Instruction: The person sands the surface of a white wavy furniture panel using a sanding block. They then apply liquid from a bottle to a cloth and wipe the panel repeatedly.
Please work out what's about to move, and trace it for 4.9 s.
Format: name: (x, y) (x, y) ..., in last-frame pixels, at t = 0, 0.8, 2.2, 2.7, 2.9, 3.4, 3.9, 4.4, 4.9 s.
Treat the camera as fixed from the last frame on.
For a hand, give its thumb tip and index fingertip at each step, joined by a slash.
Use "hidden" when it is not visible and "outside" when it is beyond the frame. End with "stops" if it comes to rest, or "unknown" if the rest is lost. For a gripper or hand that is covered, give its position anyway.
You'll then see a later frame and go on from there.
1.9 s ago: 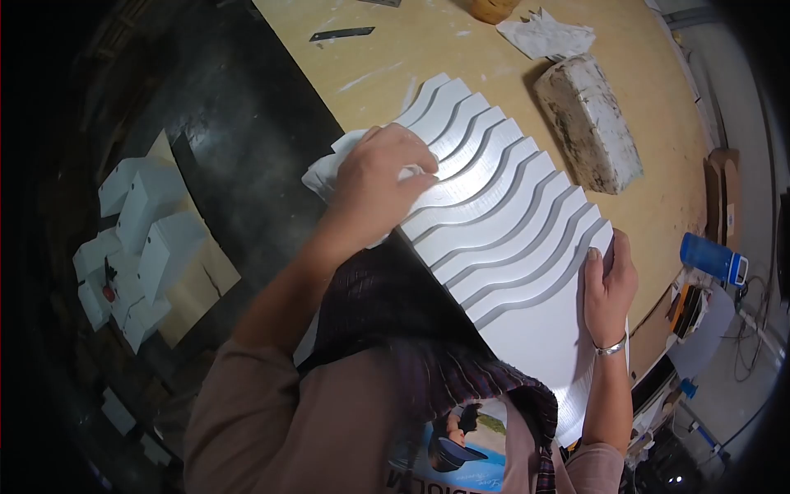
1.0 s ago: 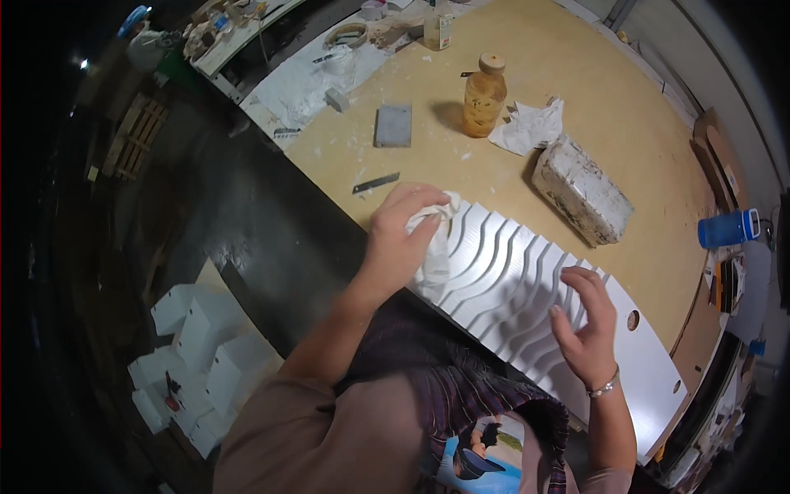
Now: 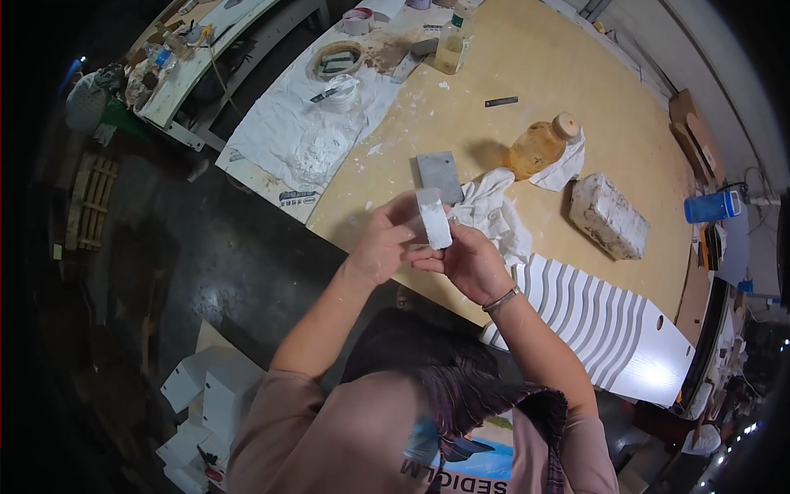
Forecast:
small gray and white sanding block: (433, 219) (393, 143) (341, 85) (346, 83) (346, 86) (366, 94) (437, 168) (572, 328) (585, 347)
metal blade with paste-coated tip: (325, 95) (332, 91) (320, 94) (337, 99) (328, 96) (325, 93) (339, 89) hidden hidden
left hand: (425, 220)/(435, 196) (322, 104)/(322, 98) (320, 109)/(323, 108) (332, 115)/(332, 117) (325, 110)/(326, 112) (320, 118)/(313, 112) (405, 176)/(415, 158) (532, 316)/(533, 295) (549, 333)/(554, 316)
right hand: (452, 219)/(423, 225) (419, 159)/(411, 165) (375, 97)/(366, 102) (377, 97)/(372, 105) (378, 100)/(372, 107) (396, 116)/(382, 116) (465, 185)/(450, 194) (671, 298)/(664, 290) (648, 287)/(639, 298)

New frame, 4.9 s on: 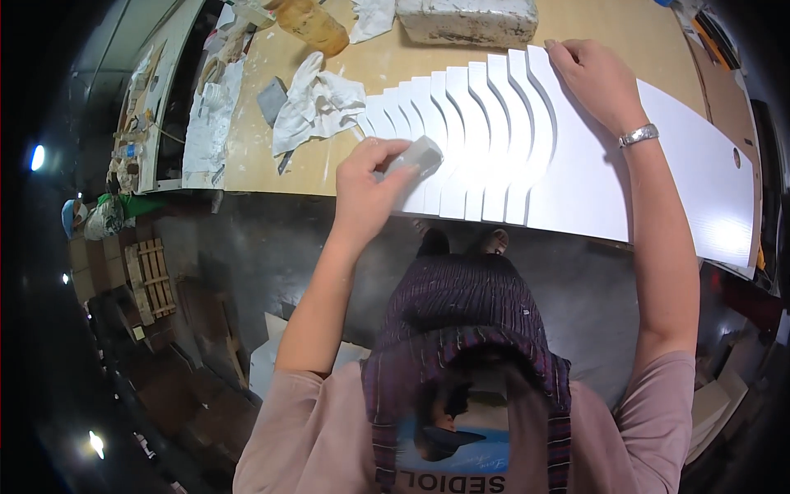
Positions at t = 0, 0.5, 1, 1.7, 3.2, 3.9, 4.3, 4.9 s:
small gray and white sanding block: (417, 159) (414, 163) (439, 147) (428, 158) (424, 180) (397, 199) (416, 194) (416, 207)
left hand: (410, 170)/(407, 147) (409, 172)/(409, 152) (433, 157)/(433, 136) (421, 164)/(421, 147) (415, 193)/(417, 172) (380, 207)/(401, 182) (407, 207)/(406, 177) (408, 221)/(411, 192)

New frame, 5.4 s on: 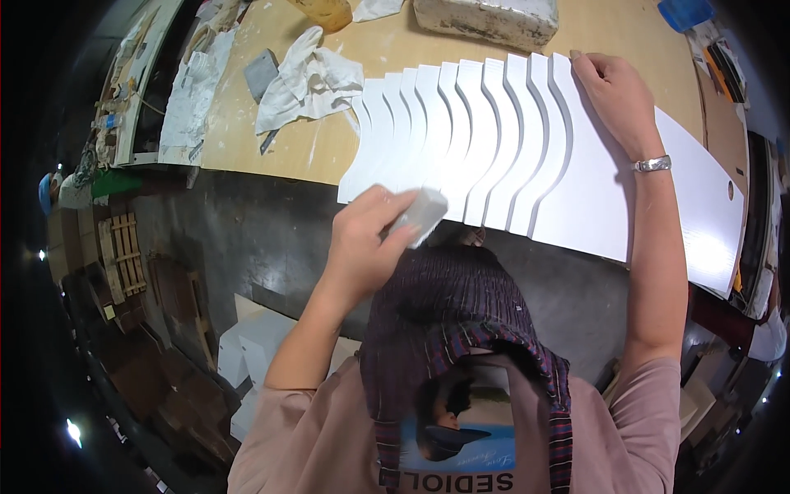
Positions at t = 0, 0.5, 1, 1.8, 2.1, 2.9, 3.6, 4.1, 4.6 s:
small gray and white sanding block: (420, 216) (409, 229) (431, 163) (422, 209) (359, 221) (366, 222) (395, 90) (404, 101) (407, 119)
left hand: (406, 231)/(412, 198) (403, 239)/(406, 210) (427, 182)/(425, 152) (407, 229)/(415, 195) (353, 231)/(345, 203) (360, 226)/(348, 205) (395, 105)/(391, 71) (401, 111)/(395, 83) (405, 138)/(404, 110)
right hand: (574, 56)/(580, 72) (576, 54)/(582, 70) (575, 55)/(581, 70) (578, 59)/(585, 83) (569, 73)/(576, 82) (563, 84)/(568, 65) (567, 66)/(583, 80) stops

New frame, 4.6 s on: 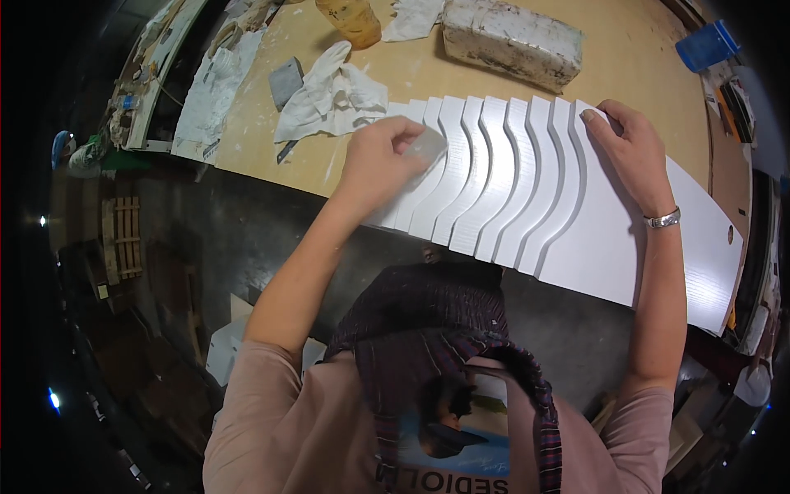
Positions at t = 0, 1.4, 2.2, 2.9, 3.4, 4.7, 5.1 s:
small gray and white sanding block: (425, 148) (429, 142) (434, 133) (429, 156) (428, 141) (396, 213) (396, 225)
left hand: (422, 167)/(423, 139) (412, 133)/(432, 130) (416, 131)/(435, 119) (422, 163)/(426, 141) (421, 153)/(424, 128) (385, 223)/(398, 198) (386, 238)/(395, 211)

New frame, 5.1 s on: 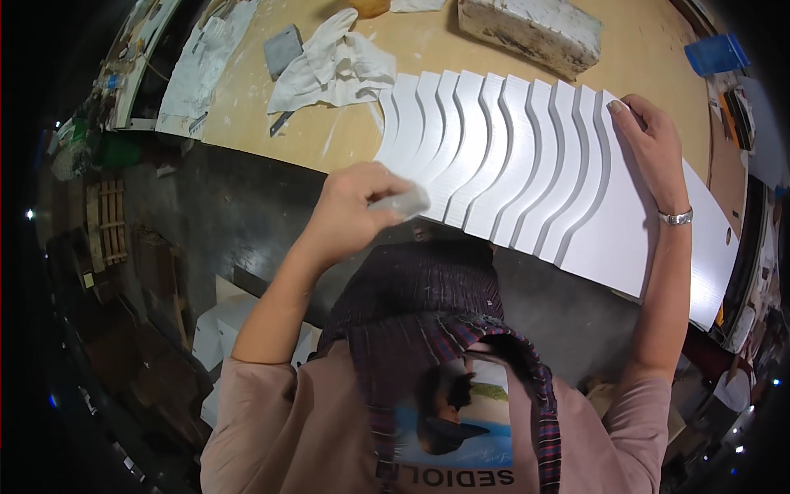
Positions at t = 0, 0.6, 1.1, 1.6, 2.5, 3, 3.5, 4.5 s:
small gray and white sanding block: (405, 203) (429, 168) (445, 110) (445, 151) (395, 142) (346, 179) (362, 180) (400, 140)
left hand: (394, 217)/(405, 188) (434, 171)/(434, 154) (435, 109)/(441, 84) (446, 156)/(452, 146) (393, 155)/(399, 127) (347, 185)/(331, 158) (358, 184)/(349, 158) (400, 141)/(403, 122)

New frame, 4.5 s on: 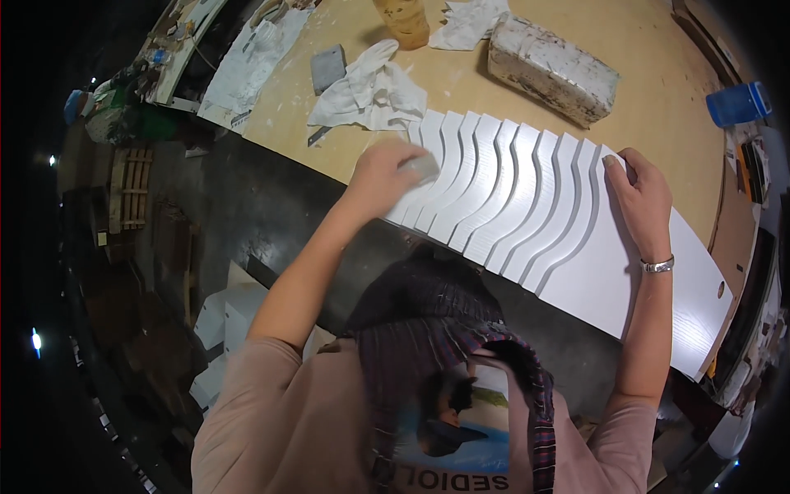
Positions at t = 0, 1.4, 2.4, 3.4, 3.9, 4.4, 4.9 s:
small gray and white sanding block: (420, 168) (430, 168) (445, 129) (430, 182) (397, 217) (410, 200) (416, 231)
left hand: (419, 169)/(425, 152) (420, 181)/(427, 163) (436, 129)/(439, 110) (426, 184)/(436, 165) (397, 211)/(414, 193) (400, 210)/(411, 189) (406, 237)/(417, 214)

